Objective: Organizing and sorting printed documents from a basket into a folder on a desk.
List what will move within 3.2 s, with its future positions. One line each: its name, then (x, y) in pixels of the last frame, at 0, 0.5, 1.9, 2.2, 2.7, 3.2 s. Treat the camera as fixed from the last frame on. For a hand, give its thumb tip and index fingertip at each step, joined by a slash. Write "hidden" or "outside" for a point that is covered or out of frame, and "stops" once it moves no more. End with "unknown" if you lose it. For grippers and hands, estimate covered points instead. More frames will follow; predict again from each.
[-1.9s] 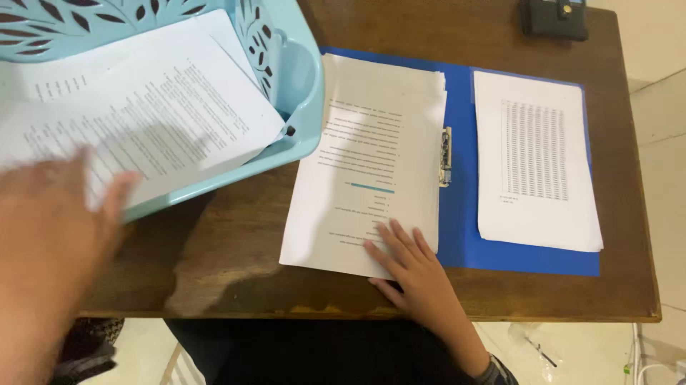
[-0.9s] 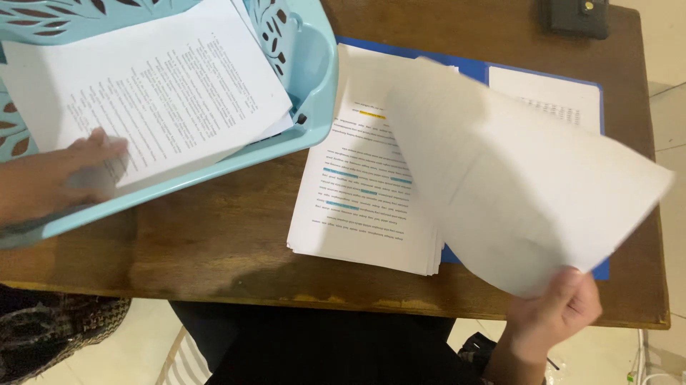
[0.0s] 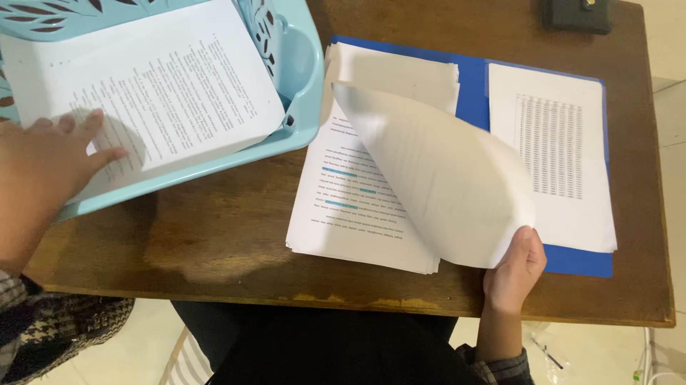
sheet with one blue highlight: (450, 171) (442, 175) hidden (153, 97) (170, 91) (170, 89)
left hand: (120, 157)/(89, 115) (149, 138)/(103, 65) unknown
right hand: (527, 230)/(509, 219) (523, 228)/(501, 230) (457, 212)/(445, 187) (447, 213)/(441, 191) (441, 211)/(434, 194) (389, 269)/(396, 224)

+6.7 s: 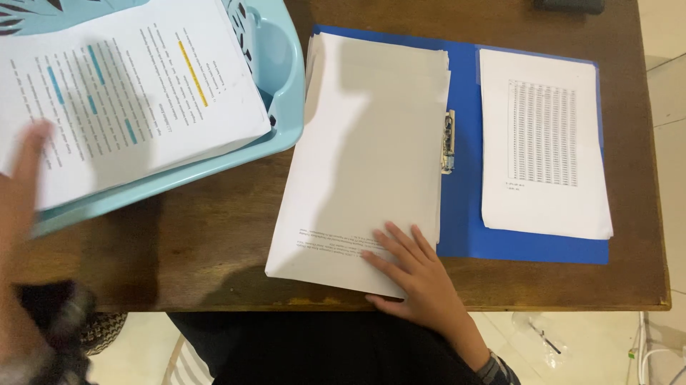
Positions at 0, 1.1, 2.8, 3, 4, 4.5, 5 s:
mostly blank sheet with a short paragraph: (364, 166) (346, 216) hidden (132, 96) (129, 107) stops
text sheet with chapter heading: hidden (387, 152) (374, 168) (374, 167) (372, 189) (348, 211) (359, 240)
left hand: (68, 152)/(32, 144) (286, 272)/(272, 257) unknown
right hand: (375, 291)/(369, 254) (327, 307)/(313, 284) (422, 226)/(412, 222) (422, 228)/(413, 222) (409, 297)/(396, 273) (324, 334)/(303, 315) (440, 206)/(481, 146)

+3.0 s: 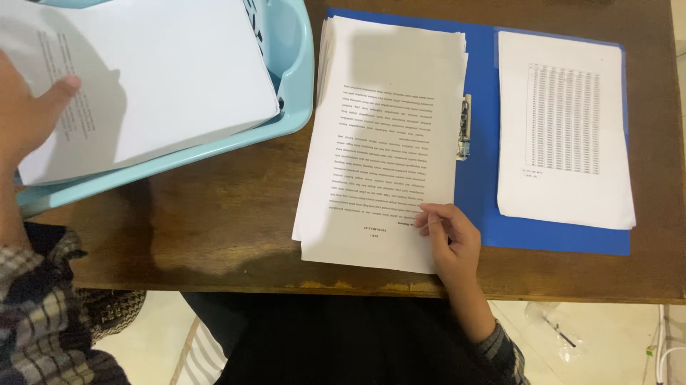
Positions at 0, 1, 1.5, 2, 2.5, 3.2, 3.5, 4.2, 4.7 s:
text sheet with chapter heading: (384, 152) (381, 174) (358, 195) (368, 225) (398, 201) (425, 205) (403, 229) (384, 234) (452, 198)
left hand: (76, 84)/(62, 74) (306, 252)/(308, 198) (280, 211)/(286, 195) (288, 224)/(283, 221) (290, 232)/(281, 203) (297, 221)/(293, 194) (299, 220)/(293, 189) (287, 218)/(293, 212) (275, 208)/(274, 180)
right hand: (432, 215)/(422, 209) (417, 283)/(404, 259) (331, 317)/(311, 298) (451, 190)/(495, 128) (507, 177)/(510, 171) (511, 219)/(511, 203) (491, 225)/(486, 212) (480, 227)/(474, 202) (535, 218)/(545, 217)

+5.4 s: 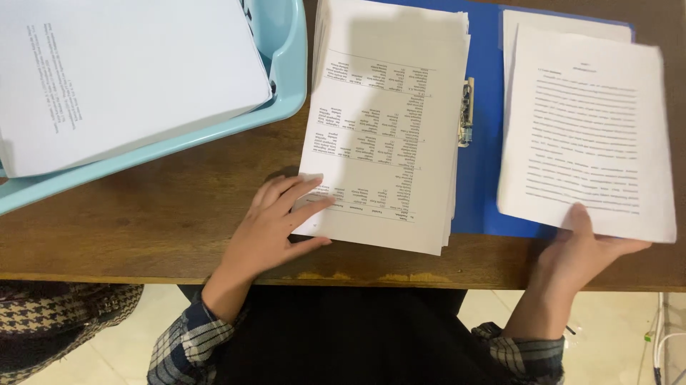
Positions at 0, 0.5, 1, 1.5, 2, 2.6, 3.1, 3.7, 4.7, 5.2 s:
text sheet with chapter heading: (587, 137) (576, 134) (569, 135) (561, 158) (544, 206) (534, 194) (533, 186) (544, 169) (571, 149) (568, 137)
right hand: (576, 216)/(639, 211) (572, 212)/(667, 217) (598, 160)/(652, 127) (532, 118)/(553, 86) (541, 142)/(568, 115) (522, 128)/(545, 91) (529, 122)/(568, 94) (564, 107)/(593, 90) (486, 170)/(524, 142) (489, 154)/(526, 127)

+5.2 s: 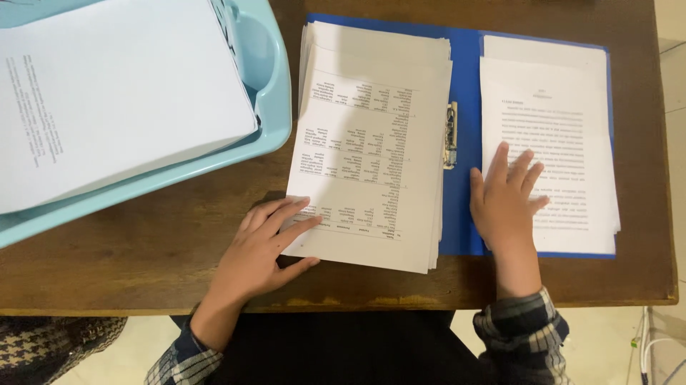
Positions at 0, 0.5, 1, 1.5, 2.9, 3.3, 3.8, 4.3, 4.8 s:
text sheet with chapter heading: (547, 157) (546, 143) (547, 144) stops
sheet with a table of words: (368, 158) (368, 158) (368, 158) (368, 158) (368, 158) (367, 158) (366, 167) stops
left hand: (317, 260)/(319, 219) (317, 258)/(318, 222) (318, 258)/(318, 221) (318, 260)/(318, 222) (318, 262)/(319, 227) (319, 261)/(319, 227) (311, 268)/(321, 251) (313, 259)/(315, 245) (304, 258)/(312, 250)
right hand: (473, 172)/(507, 145) (477, 152)/(511, 129) (480, 147)/(511, 126) (458, 179)/(490, 148) (359, 279)/(366, 224) (368, 272)/(367, 231) (383, 282)/(374, 258) (376, 277)/(372, 254) (376, 276)/(372, 260)

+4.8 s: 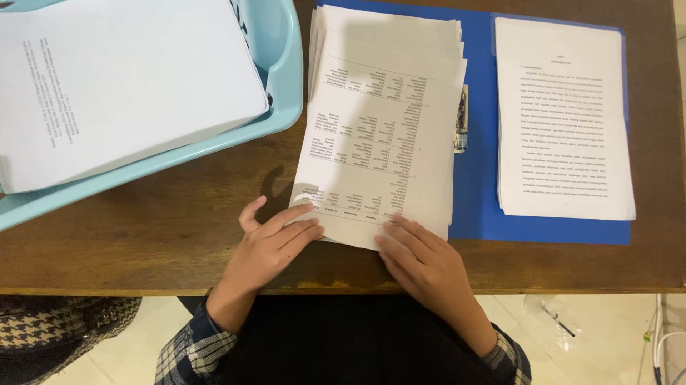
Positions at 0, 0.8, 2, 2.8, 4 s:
sheet with a table of words: (379, 145) (391, 138) (384, 145) (381, 147) (378, 144)
left hand: (312, 238)/(321, 230) (332, 255)/(332, 225) (322, 239)/(329, 231) (301, 216)/(308, 191) (302, 212)/(311, 196)
right hand: (384, 254)/(380, 238) (435, 230)/(430, 215) (397, 251)/(394, 228) (416, 248)/(399, 231) (441, 226)/(447, 241)

